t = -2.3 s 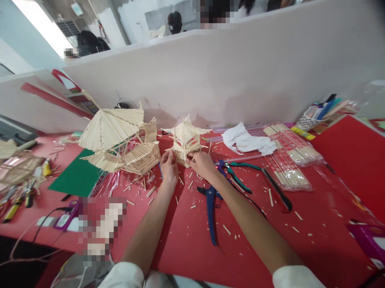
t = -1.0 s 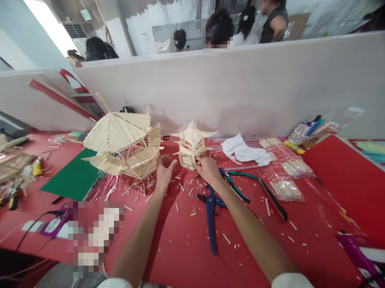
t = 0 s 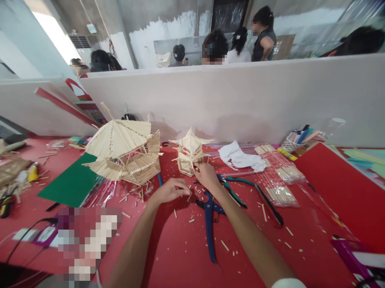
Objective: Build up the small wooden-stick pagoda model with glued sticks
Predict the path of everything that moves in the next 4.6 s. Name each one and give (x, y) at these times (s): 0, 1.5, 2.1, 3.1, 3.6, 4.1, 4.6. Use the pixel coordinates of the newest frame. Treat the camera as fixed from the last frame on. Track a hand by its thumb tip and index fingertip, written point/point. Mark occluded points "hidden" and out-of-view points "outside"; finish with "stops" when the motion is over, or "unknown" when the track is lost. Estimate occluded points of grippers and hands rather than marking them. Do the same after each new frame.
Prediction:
left hand: (190, 193)/(191, 195) (182, 180)/(185, 172) (172, 171)/(178, 168) (168, 166)/(178, 166) (168, 166)/(179, 166) (168, 166)/(179, 165) (169, 166)/(181, 167)
right hand: (191, 168)/(192, 169) (182, 185)/(179, 181) (183, 183)/(178, 180) (179, 183)/(177, 176) (186, 182)/(179, 174) (181, 179)/(177, 181) (182, 179)/(179, 177)

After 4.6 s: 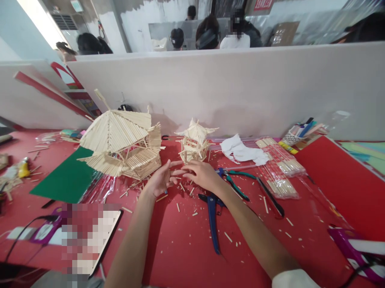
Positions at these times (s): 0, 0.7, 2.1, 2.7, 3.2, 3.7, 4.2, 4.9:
short wooden stick: hidden hidden hidden (196, 158) (196, 158) (204, 155) (203, 155) (201, 159)
left hand: (171, 160)/(183, 162) (171, 161)/(183, 168) (180, 168)/(177, 176) (175, 175)/(178, 170) (173, 174)/(178, 170) (181, 174)/(179, 170) (178, 167)/(175, 175) (172, 174)/(177, 172)
right hand: (185, 174)/(181, 172) (206, 183)/(212, 186) (199, 163)/(199, 162) (194, 164)/(197, 164) (194, 161)/(198, 164) (200, 158)/(203, 161) (199, 159)/(202, 161) (198, 161)/(200, 163)

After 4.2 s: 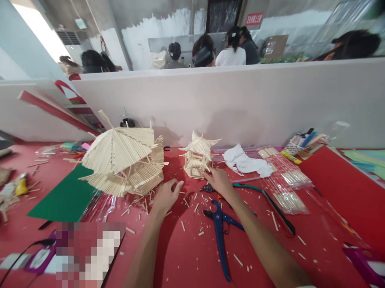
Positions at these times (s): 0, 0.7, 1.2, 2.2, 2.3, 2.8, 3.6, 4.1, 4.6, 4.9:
short wooden stick: (207, 168) (205, 172) (204, 171) (204, 171) (204, 171) (206, 171) (209, 174) stops
left hand: (182, 183)/(179, 190) (176, 188)/(181, 186) (171, 194)/(183, 185) (177, 189)/(181, 189) (179, 188)/(181, 189) (178, 186)/(181, 186) (175, 191)/(183, 187) (173, 191)/(184, 186) (179, 185)/(180, 189) (175, 184)/(179, 182)
right hand: (203, 172)/(206, 174) (201, 174)/(203, 176) (202, 174)/(201, 176) (203, 173)/(201, 174) (203, 173)/(201, 173) (205, 175)/(203, 175) (210, 175)/(207, 176) stops

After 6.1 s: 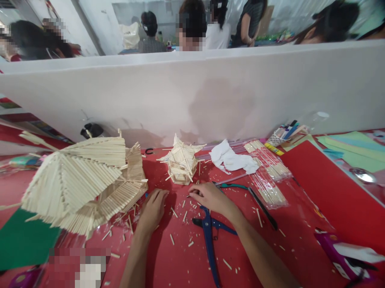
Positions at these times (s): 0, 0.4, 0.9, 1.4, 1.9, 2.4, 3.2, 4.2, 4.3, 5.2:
short wooden stick: (189, 192) (175, 200) (177, 199) (176, 199) (176, 200) (177, 200) (177, 200) (177, 205) (176, 209) (174, 212)
left hand: (162, 198)/(169, 194) (172, 203)/(172, 202) (170, 204)/(175, 201) (171, 203)/(175, 202) (171, 203)/(174, 203) (170, 203)/(175, 202) (173, 204)/(176, 203) (172, 208)/(175, 206) unknown
right hand: (190, 194)/(188, 196) (179, 205)/(176, 205) (179, 201)/(179, 201) (179, 199)/(178, 203) (178, 199)/(179, 204) (179, 200)/(178, 202) (178, 200)/(179, 206) (178, 207)/(180, 209) (178, 208)/(180, 211) (177, 216)/(176, 213)

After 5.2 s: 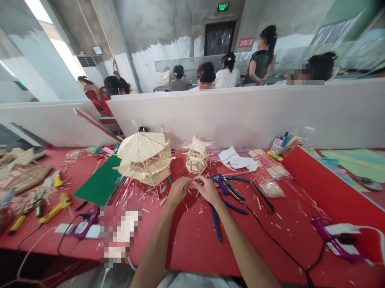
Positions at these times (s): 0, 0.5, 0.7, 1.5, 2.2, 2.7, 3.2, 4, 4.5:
blue-handled cutter: (215, 213) (215, 213) (215, 213) (215, 213) (215, 213) (214, 207) (202, 185) (195, 185) (195, 185)
short wooden stick: (192, 181) (195, 181) (196, 180) (196, 181) (195, 179) (191, 179) (186, 174) stops
left hand: (189, 183)/(194, 181) (193, 183)/(195, 182) (193, 183)/(196, 182) (193, 184)/(197, 181) (195, 181)/(196, 181) (192, 180)/(192, 182) (188, 177)/(188, 179) stops
right hand: (194, 182)/(193, 183) (200, 180)/(196, 180) (200, 179)/(197, 179) (200, 180)/(198, 181) (200, 179)/(197, 179) (211, 213)/(223, 197) (204, 191)/(201, 186) (197, 189)/(192, 186) (197, 190)/(192, 184)

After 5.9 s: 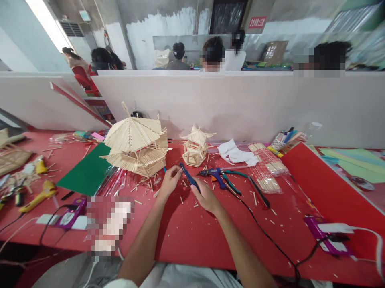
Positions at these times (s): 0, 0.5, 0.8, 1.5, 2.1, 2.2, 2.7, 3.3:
blue-handled cutter: (191, 178) (191, 178) (190, 178) (188, 177) (203, 173) (209, 172) (207, 173) (201, 174)
short wooden stick: (180, 168) (181, 168) (181, 168) (180, 169) (190, 177) (194, 178) (195, 179) (186, 170)
left hand: (184, 169)/(182, 175) (184, 169)/(182, 175) (184, 169)/(182, 175) (182, 169)/(180, 176) (191, 176)/(190, 181) (194, 178)/(193, 182) (197, 180)/(196, 182) (185, 169)/(185, 169)
right hand: (192, 185)/(188, 177) (192, 185)/(188, 178) (193, 185)/(188, 178) (190, 184)/(189, 182) (196, 180)/(196, 179) (198, 178)/(199, 176) (198, 178)/(200, 177) (201, 176)/(197, 182)

